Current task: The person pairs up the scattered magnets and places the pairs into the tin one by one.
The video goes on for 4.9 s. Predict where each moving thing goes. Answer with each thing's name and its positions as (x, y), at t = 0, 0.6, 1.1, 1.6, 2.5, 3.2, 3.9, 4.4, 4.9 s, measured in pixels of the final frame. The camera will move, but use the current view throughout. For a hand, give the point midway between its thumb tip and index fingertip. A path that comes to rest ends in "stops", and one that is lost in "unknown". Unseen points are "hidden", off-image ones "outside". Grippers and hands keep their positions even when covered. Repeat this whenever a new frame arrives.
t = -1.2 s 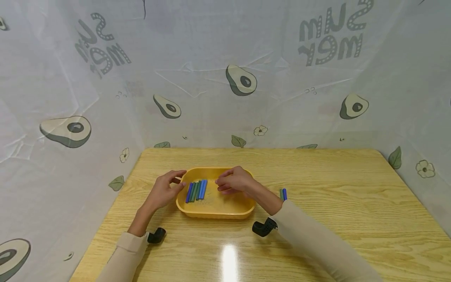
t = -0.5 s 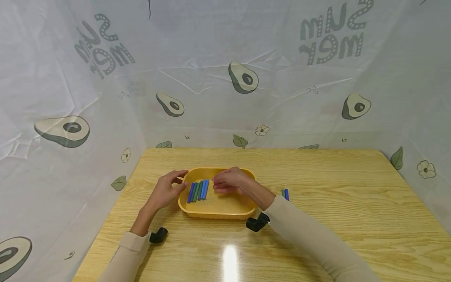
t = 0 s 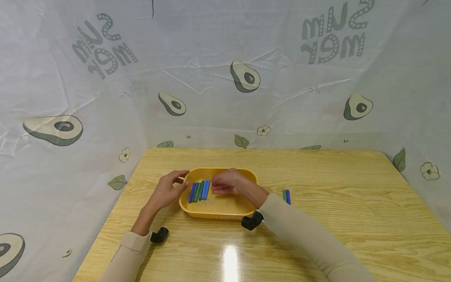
light blue stick: (206, 190) (206, 190) (207, 190) (208, 190) (207, 185) (216, 182) (224, 181) (232, 180) (242, 181)
right hand: (215, 182) (214, 186) (212, 187) (213, 190) (211, 184) (220, 179) (228, 180) (236, 177) (247, 179)

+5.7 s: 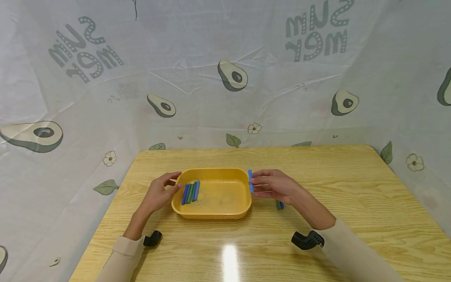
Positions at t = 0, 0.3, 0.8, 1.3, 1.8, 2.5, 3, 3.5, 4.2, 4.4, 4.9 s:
light blue stick: (251, 181) (258, 181) (273, 184) (287, 188) (286, 193) (284, 197) stops
right hand: (255, 179) (263, 180) (278, 183) (293, 185) (291, 191) (288, 194) (289, 194) (289, 190) (278, 182) (273, 180) (257, 176)

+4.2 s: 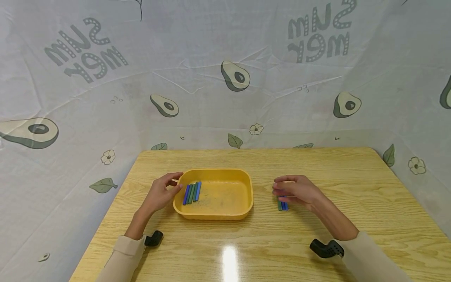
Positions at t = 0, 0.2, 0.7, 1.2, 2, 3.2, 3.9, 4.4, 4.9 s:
right hand: (280, 183) (275, 181) (259, 177) (244, 176) (226, 178) (208, 187) (203, 190) stops

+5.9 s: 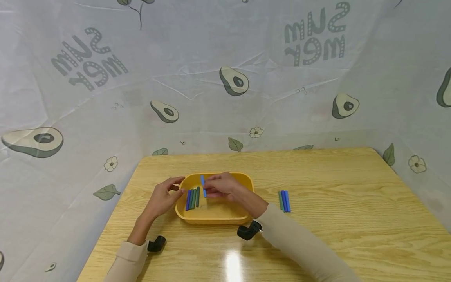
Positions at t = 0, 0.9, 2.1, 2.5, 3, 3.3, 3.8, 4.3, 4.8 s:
light blue stick: (204, 186) (225, 183) (273, 183) (283, 188) (292, 192) (292, 196) (290, 200) stops
right hand: (207, 184) (230, 180) (279, 181) (289, 185) (297, 189) (296, 193) (295, 196) (295, 194) (287, 187)

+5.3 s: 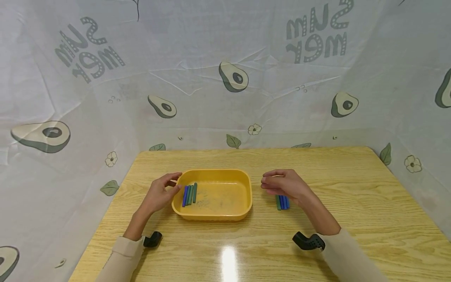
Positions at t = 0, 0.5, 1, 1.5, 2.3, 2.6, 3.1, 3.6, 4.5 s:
dark green stick: (195, 193) (195, 193) (195, 193) (195, 193) (195, 193) (195, 193) (192, 187) (192, 182) (191, 181)
left hand: (186, 180) (186, 180) (185, 176) (185, 176) (186, 177) (186, 177) (184, 173) (184, 167) (185, 167)
right hand: (268, 178) (249, 175) (230, 173) (217, 175) (205, 179) (201, 183) (197, 183) (195, 180) (193, 178)

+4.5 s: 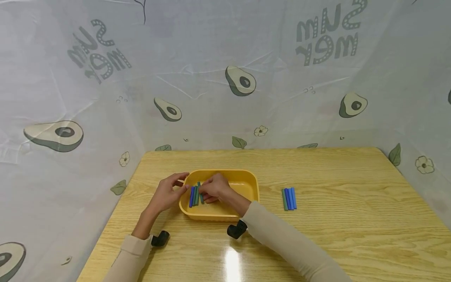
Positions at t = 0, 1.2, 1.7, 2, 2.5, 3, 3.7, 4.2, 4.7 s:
dark green stick: (201, 193) (216, 193) (227, 191) (236, 190) (256, 183) (284, 186) (302, 193) (303, 198) (301, 200)
right hand: (204, 191) (219, 190) (230, 187) (239, 186) (260, 180) (289, 182) (307, 189) (307, 193) (305, 196)

